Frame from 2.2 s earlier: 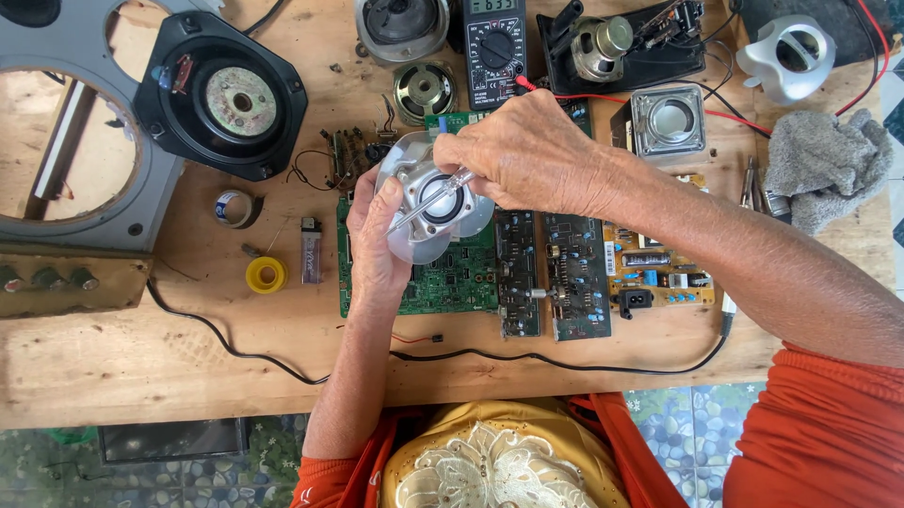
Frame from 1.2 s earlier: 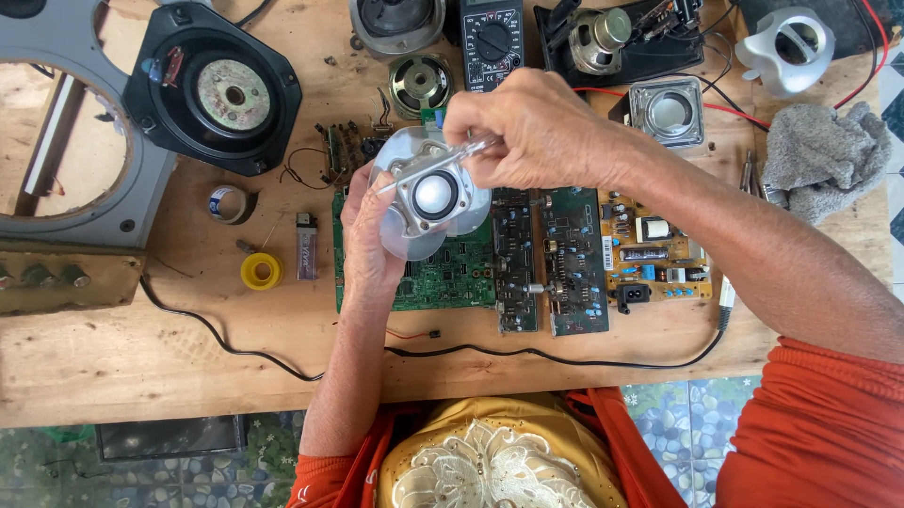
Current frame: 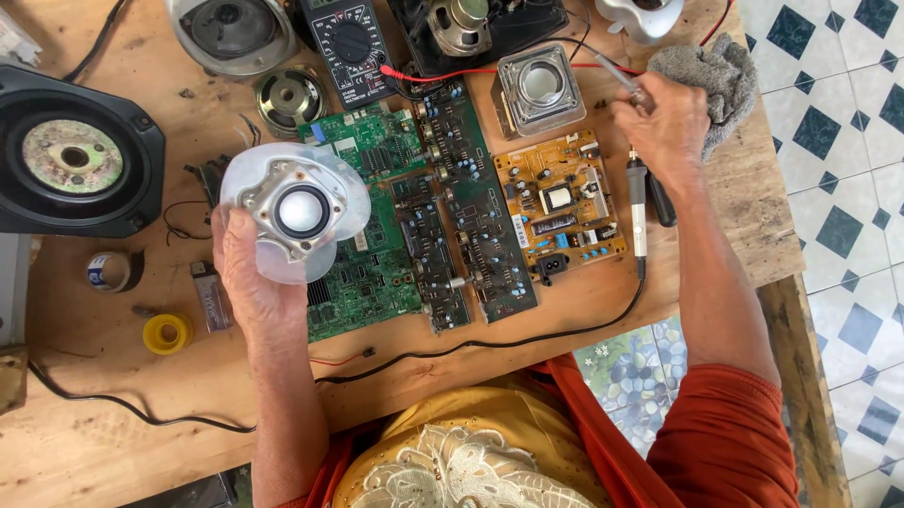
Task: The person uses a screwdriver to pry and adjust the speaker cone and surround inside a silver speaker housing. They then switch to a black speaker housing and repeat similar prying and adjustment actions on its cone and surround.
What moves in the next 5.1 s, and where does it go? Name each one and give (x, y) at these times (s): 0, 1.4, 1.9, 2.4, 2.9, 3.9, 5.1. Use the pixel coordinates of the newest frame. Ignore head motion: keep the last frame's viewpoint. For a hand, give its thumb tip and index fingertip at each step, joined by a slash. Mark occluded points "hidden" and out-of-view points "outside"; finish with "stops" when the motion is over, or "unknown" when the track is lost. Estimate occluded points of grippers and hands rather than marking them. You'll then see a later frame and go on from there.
silver speaker housing: (285, 209) (267, 211) (270, 209) (274, 206) (223, 205) (219, 217) (223, 208)
clear plastic speaker cover: (297, 209) (297, 208) (300, 208) (307, 207) (276, 205) (272, 215) (278, 207)
clear-handled screwdriver: (621, 79) (398, 268) (404, 270) (405, 261) (390, 263) (380, 266) (383, 252)
left hand: (242, 218)/(246, 194) (257, 225)/(230, 186) (263, 223)/(232, 185) (271, 223)/(235, 183) (263, 238)/(179, 196) (249, 241)/(180, 208) (266, 234)/(185, 204)
right hand: (631, 99)/(632, 102) (403, 274)/(404, 259) (410, 274)/(412, 261) (414, 265)/(413, 252) (409, 259)/(397, 262) (389, 280)/(395, 252) (387, 258)/(391, 239)

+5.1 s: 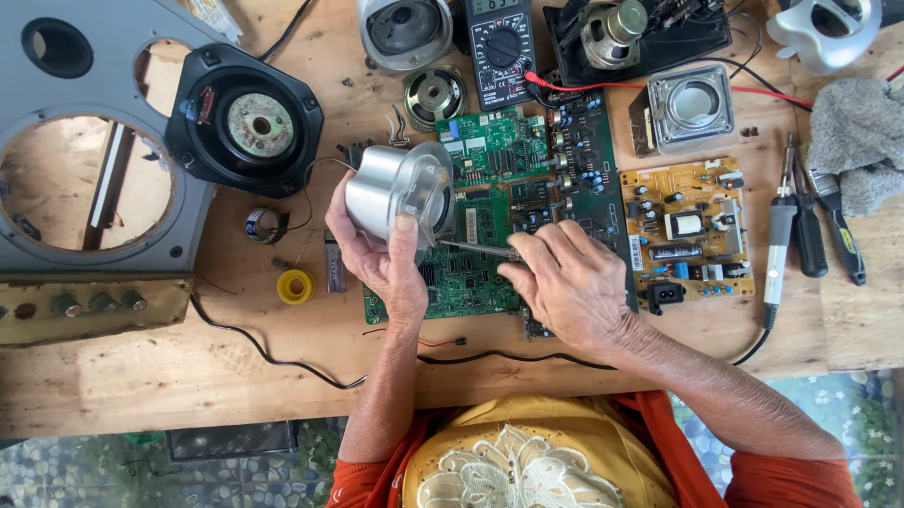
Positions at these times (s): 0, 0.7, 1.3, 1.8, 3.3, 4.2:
clear-handled screwdriver: (506, 253) (503, 256) (496, 241) (487, 241) (490, 237) (501, 232)
left hand: (413, 217)/(350, 180) (417, 223)/(349, 181) (408, 220)/(337, 183) (403, 217)/(339, 176) (402, 208)/(348, 178) (392, 205)/(348, 178)
right hand: (510, 259)/(515, 241) (508, 259)/(512, 261) (495, 244)/(506, 235) (491, 248)/(487, 241) (489, 236)/(494, 231) (500, 227)/(503, 227)

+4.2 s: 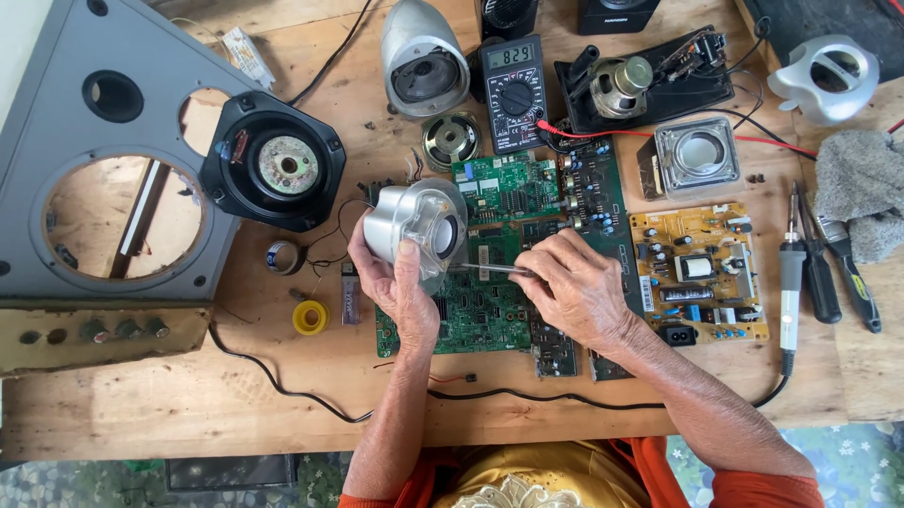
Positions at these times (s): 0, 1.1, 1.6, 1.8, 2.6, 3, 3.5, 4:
silver speaker housing: (397, 224) (350, 233) (370, 228) (376, 224) (401, 236) (412, 240) (417, 240) (410, 235)
clear plastic speaker cover: (435, 231) (389, 232) (408, 234) (411, 231) (420, 238) (422, 241) (428, 244) (433, 244)
small round speaker driver with silver cone: (444, 236) (402, 238) (415, 239) (418, 237) (421, 247) (417, 254) (426, 257) (432, 256)
clear-handled screwdriver: (516, 270) (481, 262) (714, 174) (825, 132) (833, 151) (534, 286) stops
left hand: (411, 241)/(370, 215) (363, 254)/(316, 233) (374, 254)/(330, 233) (378, 254)/(342, 229) (374, 254)/(365, 216) (359, 251)/(370, 214) (366, 255)/(377, 213) (374, 255)/(377, 207)
right hand: (515, 264)/(517, 264) (492, 269)/(492, 262) (690, 193)/(697, 199) (795, 154)/(804, 154) (803, 202)/(784, 168) (557, 296)/(544, 275) (544, 301)/(542, 278) (548, 295)/(540, 279)

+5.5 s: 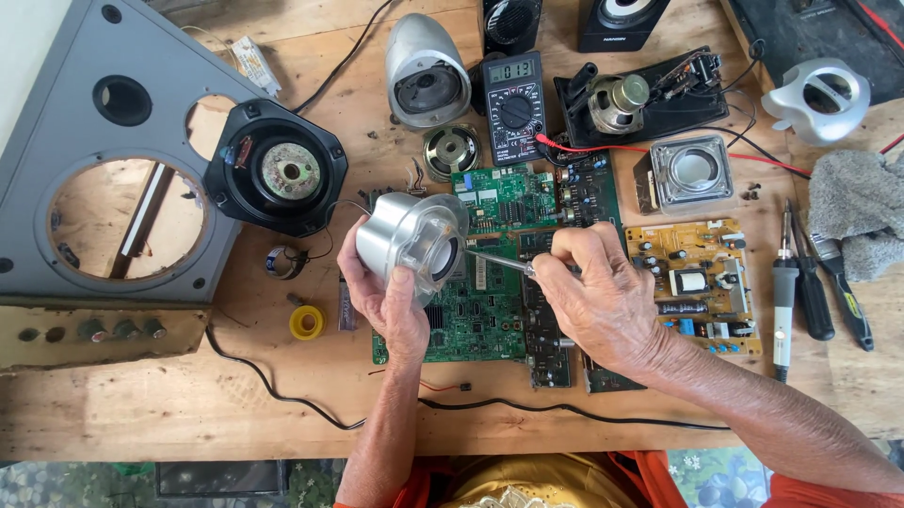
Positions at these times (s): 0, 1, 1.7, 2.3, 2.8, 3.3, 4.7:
silver speaker housing: (391, 237) (393, 238) (390, 238) (395, 238) (400, 241) (400, 235) (415, 247)
clear-handled screwdriver: (524, 267) (527, 264) (524, 265) (532, 261) (481, 251) (535, 256) (620, 210)
left hand: (407, 268)/(361, 223) (403, 264)/(361, 222) (399, 262)/(359, 222) (390, 261)/(364, 224) (386, 256)/(370, 225) (383, 260)/(361, 231) (376, 261)/(377, 232)
right hand: (534, 270)/(542, 268) (527, 272)/(540, 263) (516, 272)/(533, 260) (526, 268)/(538, 258) (483, 251)/(480, 243) (552, 244)/(549, 244) (602, 217)/(587, 221)

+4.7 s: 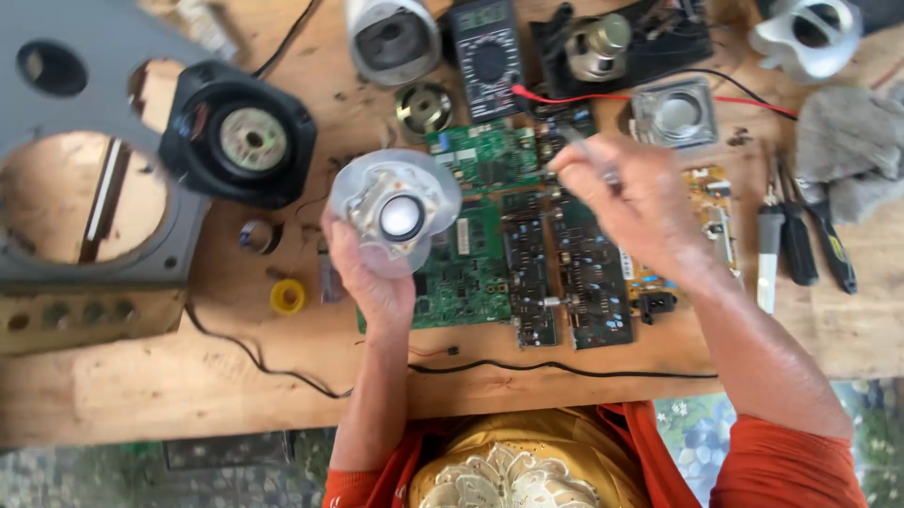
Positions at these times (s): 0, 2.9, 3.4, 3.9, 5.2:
silver speaker housing: (383, 209) (311, 199) (304, 222) (308, 221) (308, 211)
clear plastic speaker cover: (397, 209) hidden hidden outside (187, 18)
small round speaker driver with silver cone: (401, 216) (317, 218) (316, 241) (324, 245) (322, 227)
left hand: (341, 226)/(342, 196) (253, 225)/(272, 204) (252, 245)/(262, 221) (264, 249)/(270, 209) (273, 239)/(270, 206)
right hand: (572, 164)/(557, 169) outside unknown

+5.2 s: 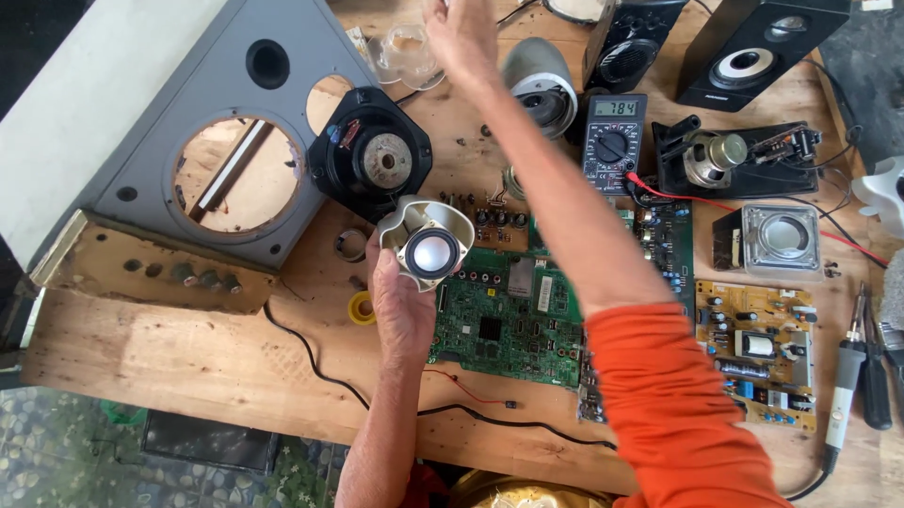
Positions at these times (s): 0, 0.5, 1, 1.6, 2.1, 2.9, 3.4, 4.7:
silver speaker housing: (424, 236) (420, 214) (420, 208) (425, 207) (410, 161) (404, 93) (415, 73) (457, 92)
small round speaker driver with silver cone: (431, 253) (449, 226) (466, 198) (482, 176) (461, 143) (478, 117) (484, 131) (473, 164)
clear-handled screwdriver: hidden (441, 214) (474, 173) (505, 131) (498, 76) (515, 79) (525, 102) (502, 142)
left hand: (391, 253)/(389, 222) (407, 238)/(383, 212) (409, 221)/(389, 196) (398, 219)/(385, 190) (372, 164)/(389, 145) (396, 113)/(356, 78) (402, 93)/(368, 48) (439, 80)/(437, 67)
right hand: (431, 10)/(435, 19) (439, 262)/(446, 187) (447, 222)/(457, 172) (485, 189)/(477, 158) (477, 116)/(452, 113) (502, 117)/(490, 99) (503, 142)/(505, 121) (492, 171)/(497, 147)

